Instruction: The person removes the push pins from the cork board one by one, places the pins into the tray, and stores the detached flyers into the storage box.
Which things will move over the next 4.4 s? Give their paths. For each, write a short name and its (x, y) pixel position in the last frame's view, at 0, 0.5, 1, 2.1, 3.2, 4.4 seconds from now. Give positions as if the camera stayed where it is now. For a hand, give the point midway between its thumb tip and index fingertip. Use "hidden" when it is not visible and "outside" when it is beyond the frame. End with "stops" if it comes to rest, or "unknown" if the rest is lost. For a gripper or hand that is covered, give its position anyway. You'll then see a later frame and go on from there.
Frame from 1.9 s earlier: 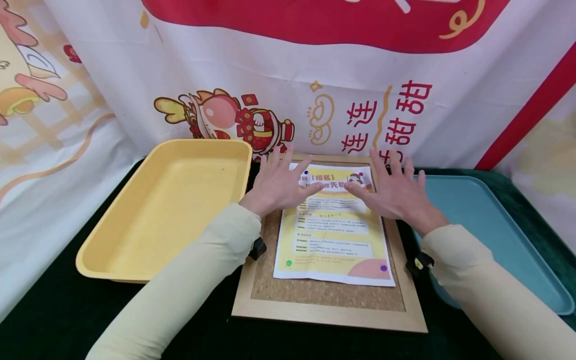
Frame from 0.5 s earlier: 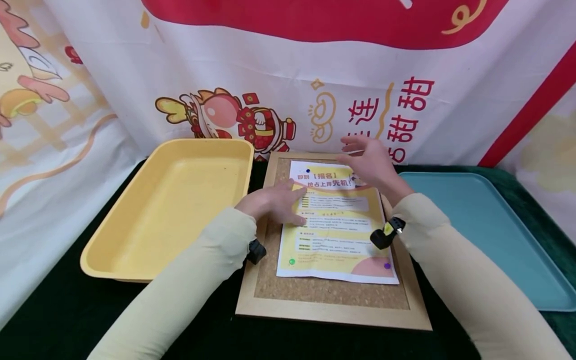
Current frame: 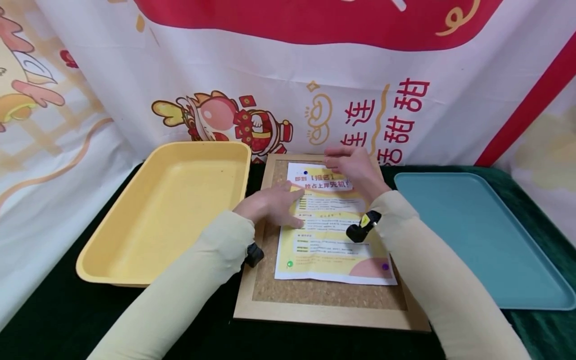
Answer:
right hand: (320, 156) (307, 166) (307, 169) (303, 173) (301, 173) (301, 178)

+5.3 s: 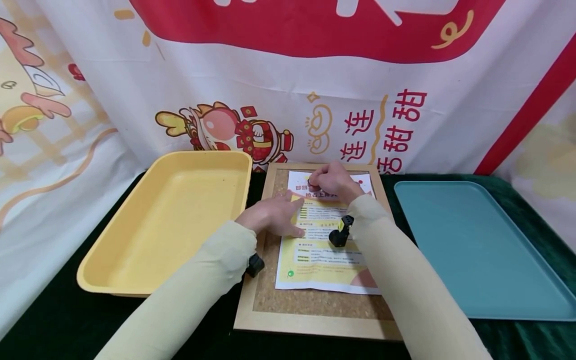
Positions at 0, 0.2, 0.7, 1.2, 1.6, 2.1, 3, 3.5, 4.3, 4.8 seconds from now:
blue push pin: hidden hidden (309, 179) (320, 173) (326, 170) (337, 169) (351, 169) (355, 169) (362, 168) (370, 168)
right hand: (305, 181) (306, 181) (306, 179) (316, 172) (322, 168) (332, 166) (346, 166) (351, 166) (358, 166) (367, 165)

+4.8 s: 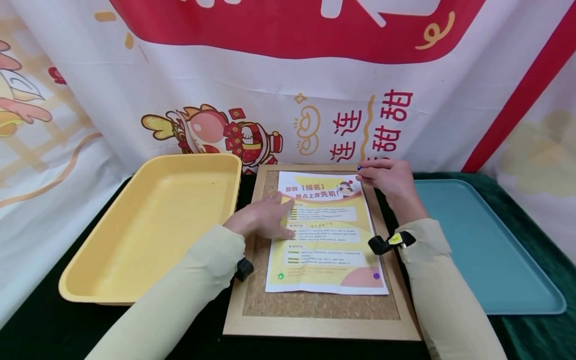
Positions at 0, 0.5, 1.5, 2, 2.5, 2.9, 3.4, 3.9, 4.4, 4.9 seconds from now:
blue push pin: (359, 168) (368, 167) (391, 173) (399, 185) (401, 189) (400, 192) (399, 194) (400, 195) hidden hidden
right hand: (356, 165) (364, 164) (388, 167) (397, 180) (399, 185) (399, 187) (399, 190) (398, 191) (396, 184) (374, 172)

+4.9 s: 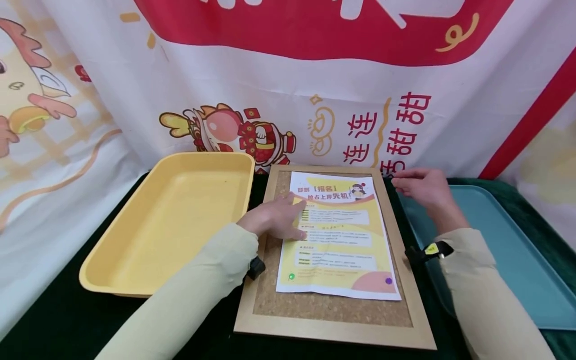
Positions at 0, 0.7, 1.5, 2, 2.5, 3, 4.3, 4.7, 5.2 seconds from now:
right hand: (388, 175) (371, 172) (360, 181) (358, 182) (358, 182) (358, 183) (359, 184) stops

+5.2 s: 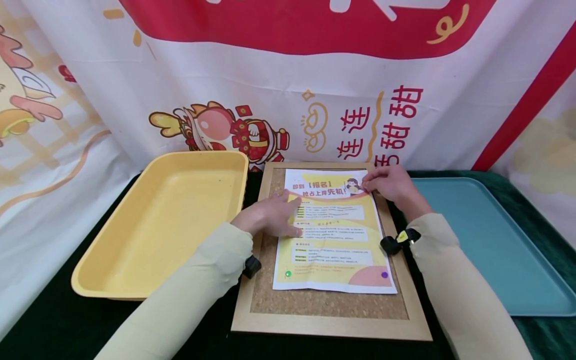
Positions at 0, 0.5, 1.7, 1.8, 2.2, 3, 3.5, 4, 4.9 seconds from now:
red push pin: (363, 183) (365, 182) (395, 172) (398, 172) (406, 173) (419, 184) (419, 190) stops
right hand: (357, 182) (360, 182) (391, 169) (394, 168) (402, 169) (418, 181) (419, 188) stops

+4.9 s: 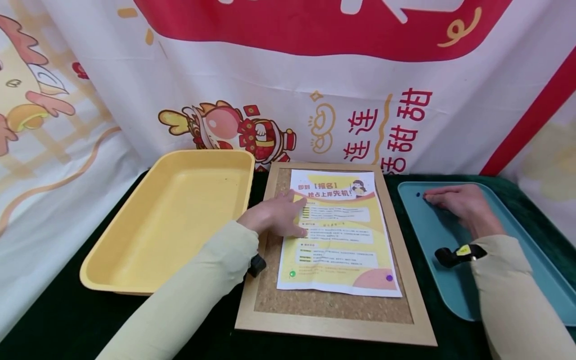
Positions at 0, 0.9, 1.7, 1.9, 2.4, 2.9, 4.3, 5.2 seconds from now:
right hand: (424, 194) (424, 191) (370, 186) (356, 192) (331, 207) (312, 225) (292, 268) (292, 276)

